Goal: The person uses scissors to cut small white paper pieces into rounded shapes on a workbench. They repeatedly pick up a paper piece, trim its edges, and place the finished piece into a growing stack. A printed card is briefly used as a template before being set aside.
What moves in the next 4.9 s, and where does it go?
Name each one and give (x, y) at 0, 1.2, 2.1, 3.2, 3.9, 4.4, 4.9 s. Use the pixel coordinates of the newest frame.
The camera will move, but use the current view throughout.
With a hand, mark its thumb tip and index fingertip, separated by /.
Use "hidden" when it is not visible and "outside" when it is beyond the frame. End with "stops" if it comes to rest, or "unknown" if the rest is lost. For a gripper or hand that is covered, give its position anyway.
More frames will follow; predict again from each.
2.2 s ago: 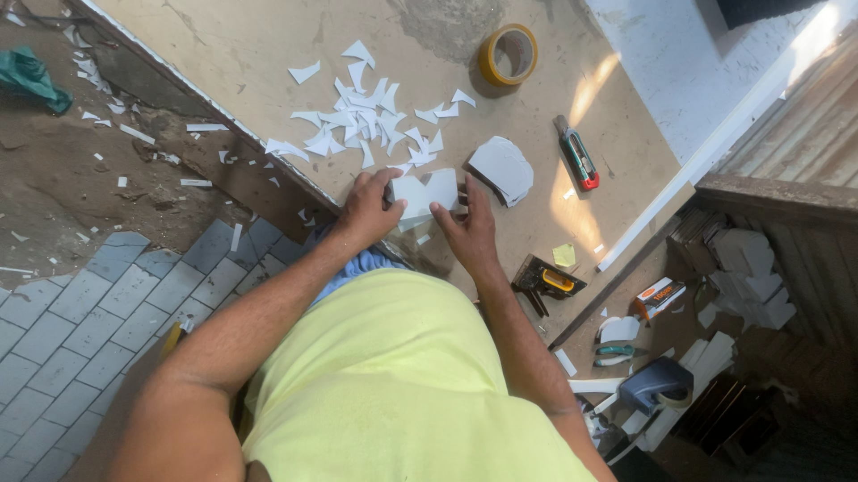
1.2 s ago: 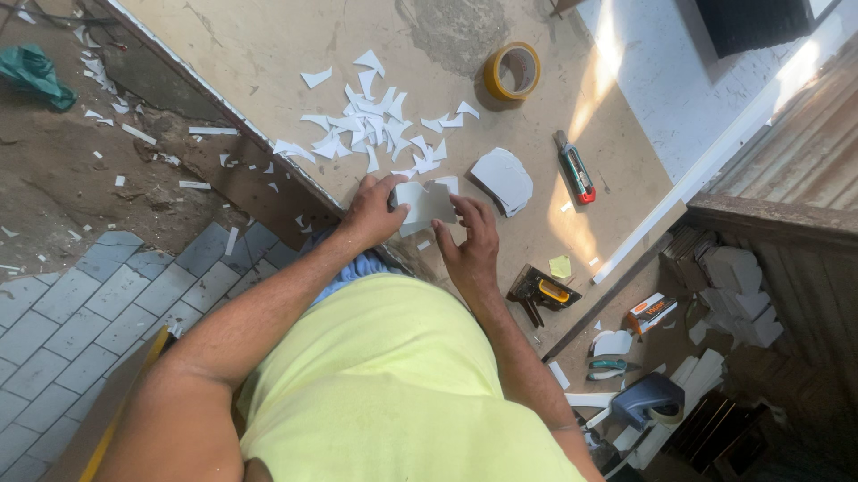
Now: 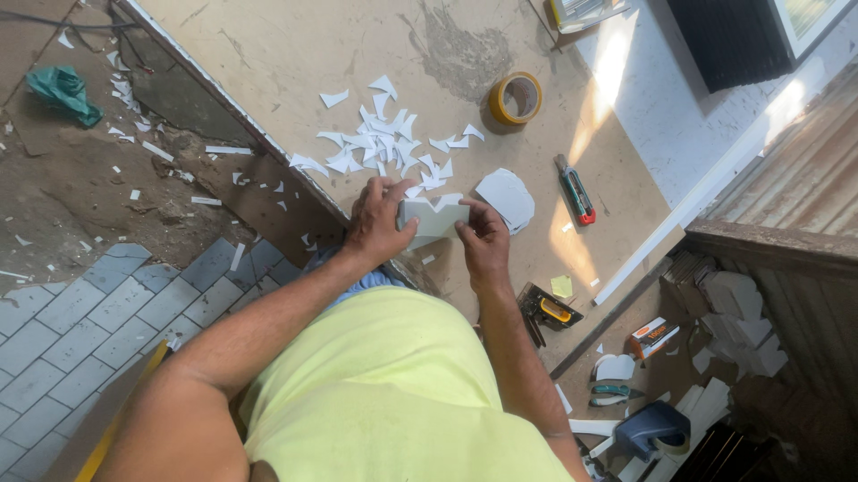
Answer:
large metal scissors: hidden hidden (490, 302) (497, 277) (484, 258) (483, 267) (476, 258)
single notched white paper piece: (434, 218) (467, 195) (404, 201) (479, 242) (472, 239) (455, 260) (433, 271)
left hand: (413, 219)/(410, 182) (454, 193)/(450, 163) (408, 176)/(409, 178) (490, 206)/(477, 207) (483, 207)/(471, 203) (473, 220)/(471, 221) (461, 235)/(460, 237)
right hand: (457, 223)/(462, 202) (468, 216)/(481, 200) (472, 337)/(493, 326) (478, 341)/(477, 280) (450, 305)/(451, 282) (478, 304)/(470, 276) (468, 303)/(479, 287)

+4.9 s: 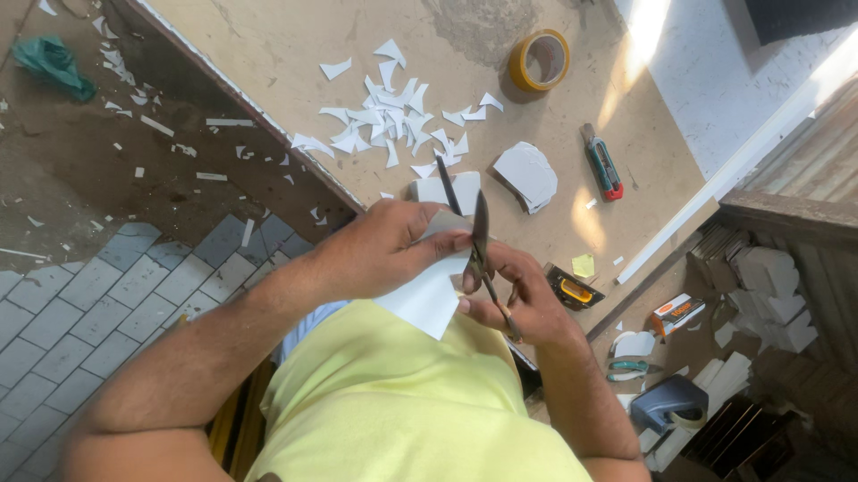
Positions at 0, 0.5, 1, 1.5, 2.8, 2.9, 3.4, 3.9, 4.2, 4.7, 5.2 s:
large metal scissors: (479, 261) (469, 225) (512, 212) (475, 240) (482, 256) (483, 262) (508, 243) (496, 282) stops
single notched white paper piece: (429, 278) (428, 233) (440, 240) (429, 186) (437, 213) (444, 222) (401, 169) (459, 190) (541, 196) (525, 175) (525, 175)
stack of notched rectangular white papers: (448, 193) (448, 193) (448, 193) (448, 193) (448, 193) (448, 193) (448, 193) (448, 193) (448, 193) (448, 193) (380, 225)
left hand: (461, 241)/(462, 239) (447, 195)/(449, 209) (448, 248)/(457, 239) (444, 198)/(444, 196) (449, 231)/(455, 225) (449, 235)/(453, 230) (413, 177)/(418, 176) (455, 208)/(458, 196) (513, 227)/(516, 201) (389, 221)/(367, 214) (378, 237)/(372, 222)
right hand: (467, 311)/(481, 292) (455, 272)/(455, 269) (469, 267)/(470, 253) (445, 302)/(451, 255) (464, 307)/(481, 295) (466, 309)/(482, 293) (479, 276)/(493, 281) (506, 287)/(517, 278) (554, 224)/(568, 206) (474, 196)/(490, 181) (399, 245)/(415, 209)

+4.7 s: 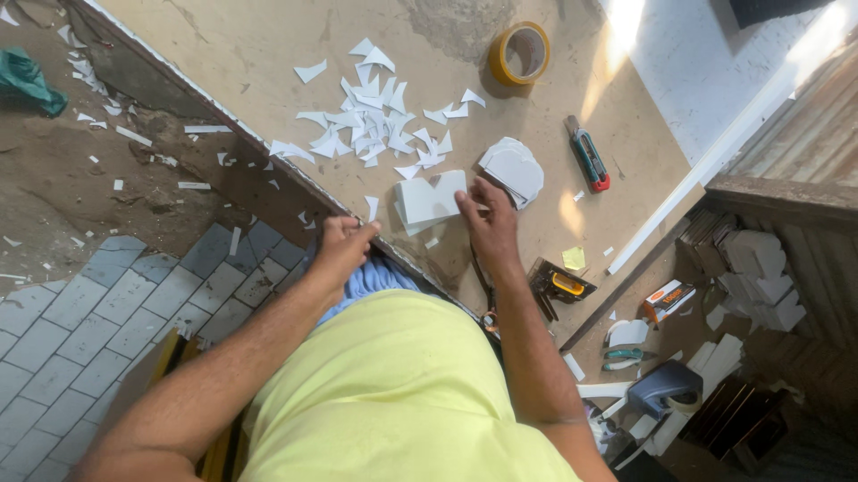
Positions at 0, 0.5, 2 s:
stack of notched rectangular white papers: (430, 201) (357, 231) (452, 193)
left hand: (377, 225)/(355, 219) (367, 242)/(361, 227) (390, 220)/(381, 170)
right hand: (460, 196)/(476, 179) (388, 249)/(403, 212) (416, 228)/(457, 182)

